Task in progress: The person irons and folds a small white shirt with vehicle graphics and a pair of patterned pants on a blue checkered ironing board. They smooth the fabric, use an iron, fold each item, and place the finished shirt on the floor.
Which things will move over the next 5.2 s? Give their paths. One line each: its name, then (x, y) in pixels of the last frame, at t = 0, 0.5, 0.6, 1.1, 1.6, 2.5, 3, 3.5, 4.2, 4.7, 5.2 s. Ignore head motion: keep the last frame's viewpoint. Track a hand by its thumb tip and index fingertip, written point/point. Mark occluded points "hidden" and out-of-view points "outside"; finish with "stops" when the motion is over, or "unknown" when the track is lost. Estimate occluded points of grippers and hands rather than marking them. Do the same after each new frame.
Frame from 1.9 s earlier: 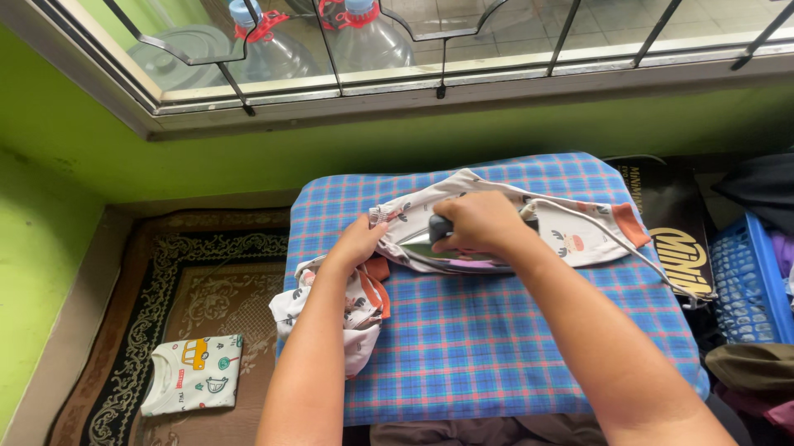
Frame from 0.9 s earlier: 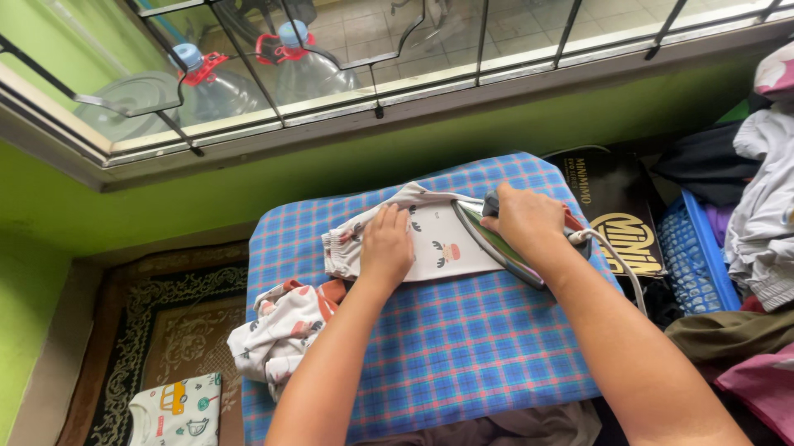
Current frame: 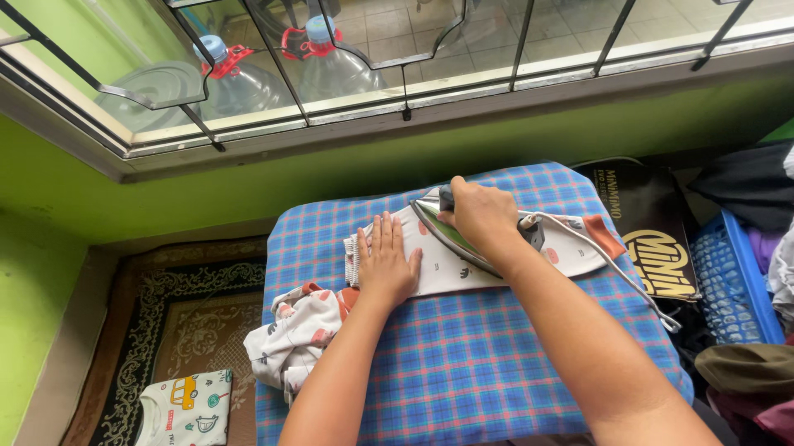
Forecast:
clothes iron: (471, 232) (494, 239) (518, 244) (563, 254) (590, 267) (660, 204) (654, 218) stops
white long-sleeved reindeer shirt with orange trim: (298, 332) (298, 332) (298, 332) (298, 332) (298, 332) (298, 332) (298, 332) (298, 332) (289, 369) (316, 358) (504, 287)
left hand: (419, 251)/(392, 218) (423, 247)/(395, 217) (425, 247)/(396, 216) (428, 246)/(400, 214) (463, 243)/(440, 213) (581, 256)/(558, 217) (578, 253)/(558, 216) (469, 264)/(456, 226) (254, 347)/(276, 325) (297, 336)/(293, 313) (508, 246)/(515, 236)
right hand: (439, 217)/(461, 198) (466, 222)/(487, 202) (487, 227)/(510, 206) (542, 230)/(570, 217) (568, 244)/(595, 228) (676, 223)/(692, 218) (692, 235)/(729, 227) (533, 237)/(537, 227) (278, 377)/(291, 359) (369, 300)/(372, 297) (660, 256)/(663, 254)

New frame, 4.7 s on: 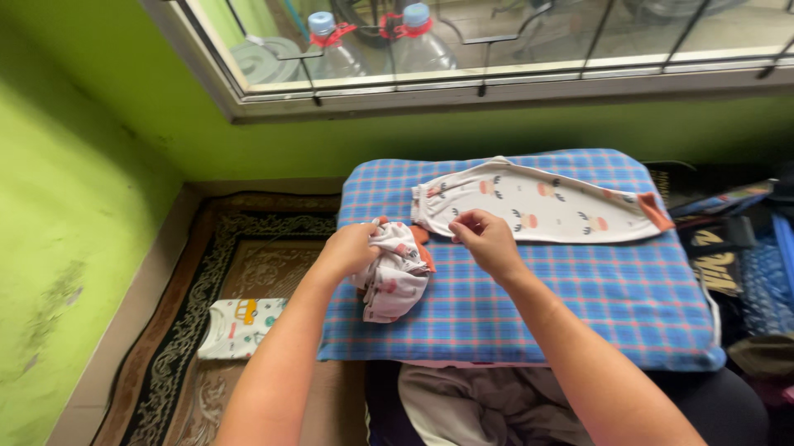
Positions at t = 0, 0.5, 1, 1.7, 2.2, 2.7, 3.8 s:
white long-sleeved reindeer shirt with orange trim: (395, 270) (566, 215) (682, 217) (592, 274) stops
left hand: (384, 247)/(380, 230) (599, 176)/(605, 172) (751, 191)/(766, 164) (605, 228)/(595, 224) (586, 236)/(595, 237) (584, 234)/(582, 234) (587, 232)/(582, 226)
right hand: (451, 225)/(453, 225) (733, 220)/(736, 220) outside/(791, 210) (624, 225)/(607, 219) (606, 239)/(608, 235) (607, 235)/(615, 232) (591, 228)/(589, 228)

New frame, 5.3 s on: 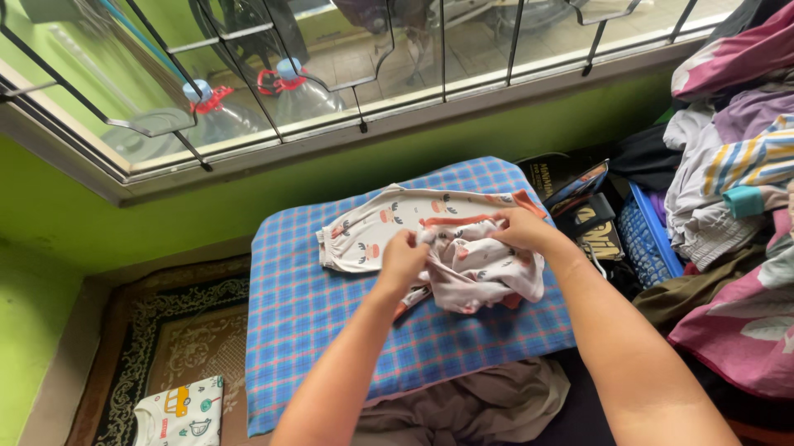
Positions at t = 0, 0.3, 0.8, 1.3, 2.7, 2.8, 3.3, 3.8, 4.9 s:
clothes iron: (581, 196) (581, 196) (581, 196) (581, 196) (581, 196) (581, 196) (581, 196) (581, 196) (598, 193)
white long-sleeved reindeer shirt with orange trim: (476, 264) (436, 221) (392, 142) (390, 224) (399, 257) (401, 256) (409, 272) (415, 266) (415, 266)
left hand: (428, 243)/(425, 238) (365, 174)/(372, 163) (267, 68)/(277, 74) (299, 129)/(285, 125) (346, 319)/(343, 300) (345, 323)/(341, 299) (341, 332)/(329, 315) (382, 259)/(358, 236) (510, 232)/(488, 205)
right hand: (492, 237)/(492, 224) (485, 186)/(491, 182) (515, 69)/(524, 68) (516, 127)/(514, 121) (475, 264)/(496, 252) (476, 266)/(495, 256) (487, 268)/(499, 256) (421, 237)/(426, 206) (598, 217)/(632, 207)

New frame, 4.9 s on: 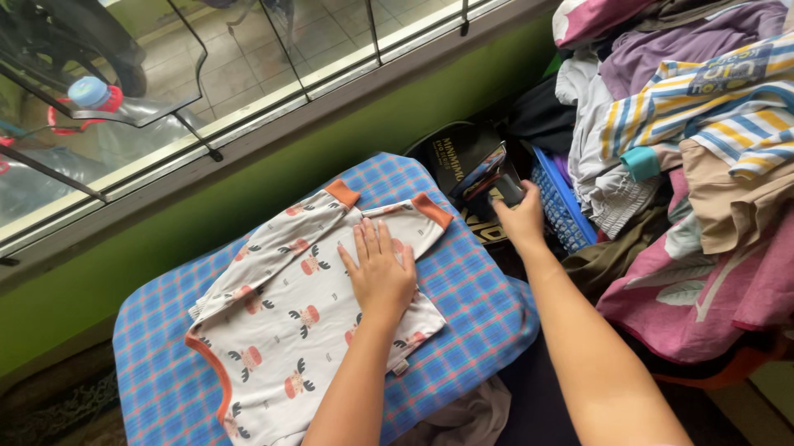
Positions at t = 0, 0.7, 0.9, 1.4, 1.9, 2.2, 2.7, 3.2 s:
clothes iron: (489, 176) (425, 151) (359, 224) (304, 349) (312, 343) (308, 349) (274, 414) (318, 389)
white long-sleeved reindeer shirt with orange trim: (308, 322) (308, 322) (308, 322) (295, 341) (298, 348) (299, 347) (290, 346) (287, 348)
left hand: (407, 248)/(378, 222) (366, 256)/(356, 234) (281, 290)/(279, 279) (226, 364)/(221, 385) (249, 419)/(233, 425) (239, 426)/(230, 430) (230, 430)/(224, 435) (243, 383)/(240, 357)
right hand: (496, 199)/(524, 181) (435, 152)/(461, 138) (348, 219)/(370, 192) (277, 353)/(288, 322) (330, 346)/(297, 295) (285, 344)/(289, 305) (266, 434)/(267, 393) (303, 396)/(301, 355)

